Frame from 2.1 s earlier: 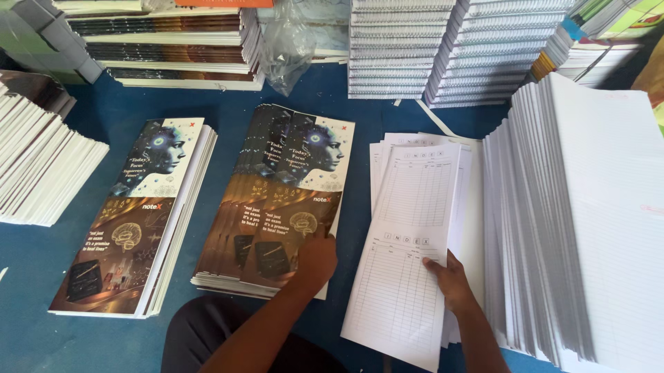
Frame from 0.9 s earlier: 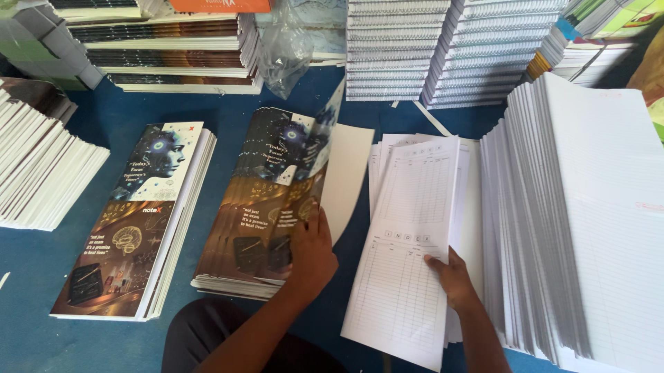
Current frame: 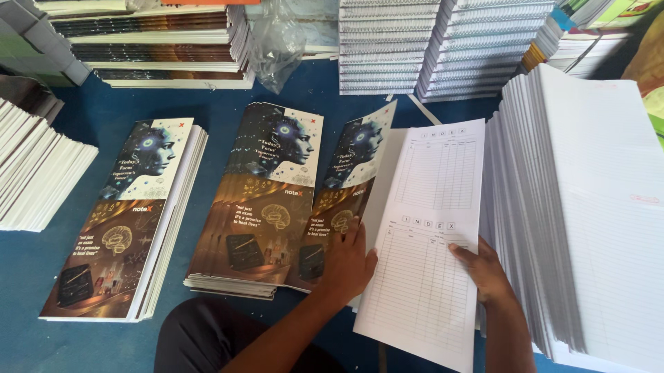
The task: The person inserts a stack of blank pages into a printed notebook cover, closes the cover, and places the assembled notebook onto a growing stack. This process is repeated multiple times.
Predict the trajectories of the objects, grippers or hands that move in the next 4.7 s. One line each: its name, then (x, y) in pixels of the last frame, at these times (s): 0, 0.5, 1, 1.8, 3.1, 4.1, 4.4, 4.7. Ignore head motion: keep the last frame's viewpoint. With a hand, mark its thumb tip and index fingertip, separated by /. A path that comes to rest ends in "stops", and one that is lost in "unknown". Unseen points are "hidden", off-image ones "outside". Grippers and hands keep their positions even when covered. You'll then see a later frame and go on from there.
printed noteX notebook cover: (340, 202) (356, 207) (381, 222) (401, 219) (406, 213) (399, 220) (401, 230) (395, 233)
left hand: (374, 253)/(360, 224) (396, 274)/(377, 238) (418, 306)/(407, 262) (358, 209)/(357, 187) (365, 208)/(359, 182) (367, 214)/(371, 209) (370, 223)/(372, 215) (367, 226)/(370, 220)
right hand: (449, 246)/(451, 235) (430, 246)/(435, 234) (420, 248)/(420, 237) (431, 242)/(430, 227) (441, 248)/(441, 239) (427, 254)/(441, 233) (433, 254)/(443, 232) (425, 256)/(425, 250)

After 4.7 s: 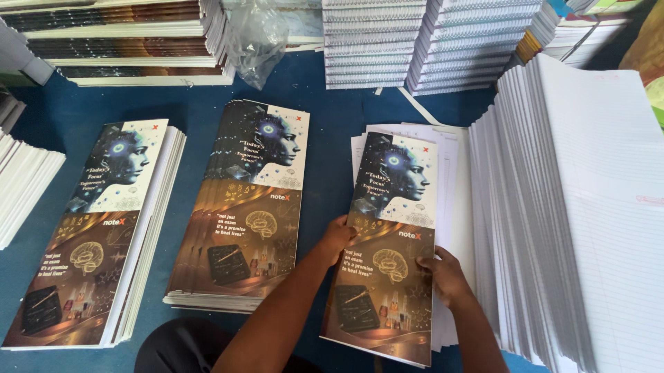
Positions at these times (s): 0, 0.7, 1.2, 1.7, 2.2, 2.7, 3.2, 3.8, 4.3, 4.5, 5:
printed noteX notebook cover: (387, 233) (385, 232) (334, 190) (200, 182) (114, 205) (118, 221) (125, 220) (135, 220) (106, 223) (97, 223) (97, 223)
left hand: (358, 227)/(361, 220) (353, 251)/(352, 234) (291, 207)/(295, 190) (147, 192)/(149, 178) (54, 222)/(58, 204) (67, 233)/(68, 224) (81, 237)/(75, 228) (88, 243)/(82, 236) (53, 238)/(43, 217) (56, 218)/(60, 215) (175, 212)/(174, 210)
right hand: (418, 257)/(418, 250) (416, 256)/(422, 241) (359, 216)/(367, 198) (231, 198)/(228, 181) (135, 221)/(139, 202) (143, 239)/(146, 224) (146, 242)/(154, 231) (148, 246)/(158, 233) (146, 202)/(178, 185) (186, 195)/(206, 178) (287, 226)/(299, 207)

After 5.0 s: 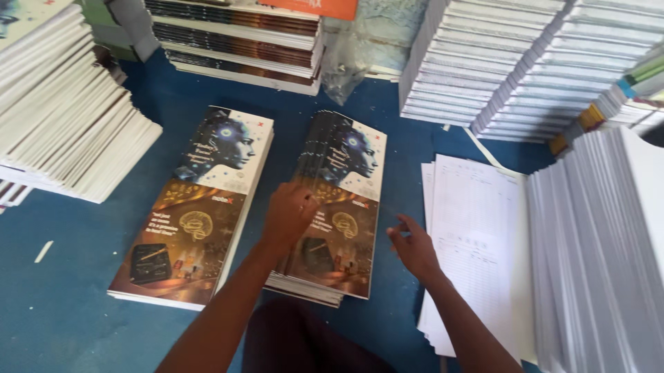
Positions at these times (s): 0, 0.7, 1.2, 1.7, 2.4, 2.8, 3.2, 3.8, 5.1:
folded white index sheet: (472, 246) (472, 246) (472, 246) (475, 250) (461, 250) (462, 245) (460, 246) (490, 254) (490, 254)
left hand: (314, 199)/(310, 198) (440, 306)/(443, 287) (444, 325)/(452, 302) (440, 319)/(452, 297) (435, 266)/(431, 268) (393, 253)/(388, 258) (370, 255)/(365, 247) (395, 250)/(389, 235) (575, 297)/(566, 294)
right hand: (390, 232)/(398, 217) (472, 325)/(502, 316) (459, 328)/(510, 336) (460, 328)/(494, 318) (450, 308)/(459, 288) (459, 311)/(474, 300) (458, 317)/(476, 307) (480, 305)/(494, 293) outside

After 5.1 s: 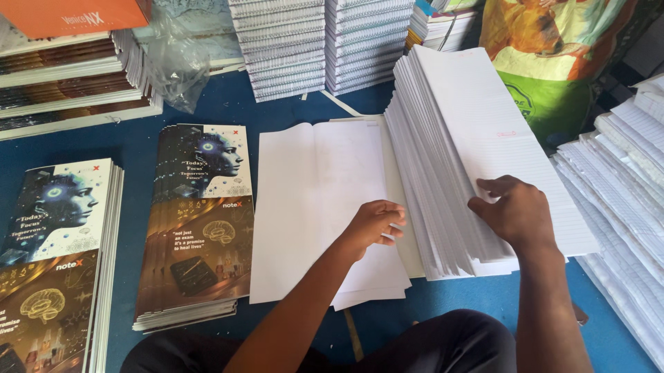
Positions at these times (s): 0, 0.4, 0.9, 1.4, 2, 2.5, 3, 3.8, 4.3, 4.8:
folded white index sheet: (320, 207) (320, 207) (320, 207) (320, 207) (320, 207) (320, 207) (320, 207) (289, 210) stops
bundle of ruled white pages: (493, 145) (486, 155) (480, 159) (460, 167) (441, 168) (395, 181) (364, 187) (357, 184) (363, 201) (365, 202)
left hand: (401, 214)/(402, 213) (411, 178)/(434, 193) (452, 205)/(453, 202) (425, 213)/(424, 199) (399, 222)/(395, 204) (350, 217)/(358, 210) (329, 211)/(327, 200) (278, 257)/(242, 240) (264, 257)/(243, 237) (258, 250)/(259, 242)
right hand: (473, 204)/(481, 183) (435, 204)/(449, 188) (461, 188)/(472, 179) (474, 178)/(509, 193) (462, 173)/(466, 157) (406, 187)/(408, 164) (373, 197)/(374, 176) (365, 189)/(365, 170) (372, 209)/(381, 195) (375, 212)/(382, 195)

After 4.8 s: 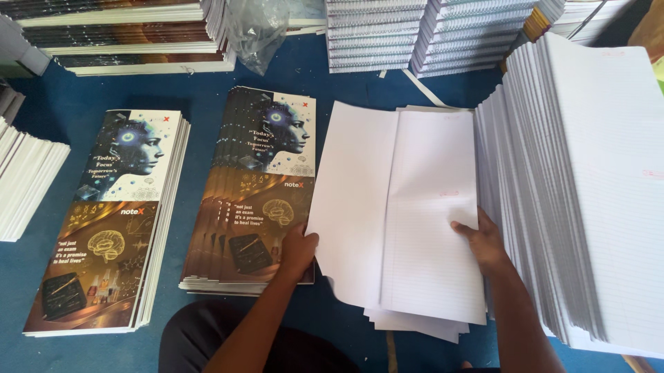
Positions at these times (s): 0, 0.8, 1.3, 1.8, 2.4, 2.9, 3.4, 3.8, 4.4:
folded white index sheet: (363, 207) (396, 210) (420, 212) (414, 211) (408, 205) (406, 203) (404, 203) (401, 202) (413, 194)
left hand: (314, 237)/(315, 228) (389, 222)/(391, 218) (379, 224)/(367, 206) (370, 202)/(365, 194) (365, 194)/(365, 183) (362, 183)/(361, 167) (363, 188)/(358, 170) (369, 187)/(372, 185) (382, 181)/(385, 178)
right hand: (450, 224)/(459, 205) (454, 222)/(456, 223) (450, 221)/(458, 207) (439, 223)/(444, 202) (426, 221)/(432, 200) (427, 218)/(431, 200) (424, 220)/(426, 202) (421, 220)/(426, 201) (448, 210)/(441, 200)

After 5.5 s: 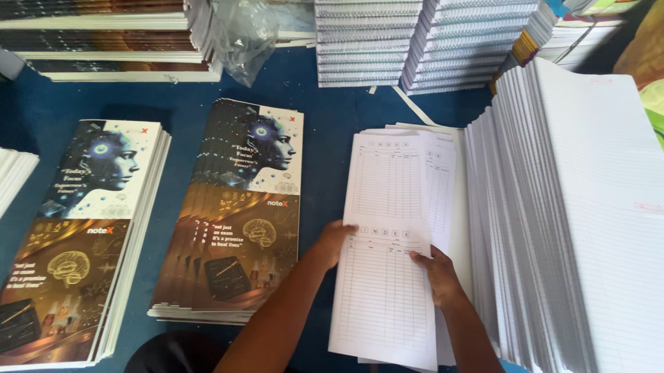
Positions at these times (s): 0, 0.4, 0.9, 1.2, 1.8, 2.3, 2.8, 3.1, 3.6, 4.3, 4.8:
folded white index sheet: (387, 240) (382, 239) (381, 235) (390, 233) (405, 246) (404, 246) (404, 244) (404, 243) (437, 236) (435, 236) (414, 236)
printed noteX notebook cover: (256, 205) (256, 205) (256, 205) (256, 205) (256, 211) (257, 202) (256, 196) (275, 201) (310, 212) (335, 220) (353, 227)
left hand: (357, 226)/(359, 225) (347, 278)/(347, 269) (348, 277)/(347, 267) (338, 274)/(335, 266) (301, 279)/(277, 242) (296, 275)/(286, 240) (289, 264)/(278, 224) (294, 257)/(278, 214) (336, 288)/(329, 242) (368, 299)/(354, 260) (375, 311)/(375, 268)
right hand: (409, 253)/(411, 249) (405, 250)/(403, 243) (399, 261)/(406, 252) (411, 260)/(418, 246) (424, 272)/(426, 260) (423, 271)/(427, 257) (424, 270)/(427, 257) (426, 269)/(429, 257) (459, 261)/(460, 249) (461, 264)/(468, 255) (423, 261)/(426, 248)

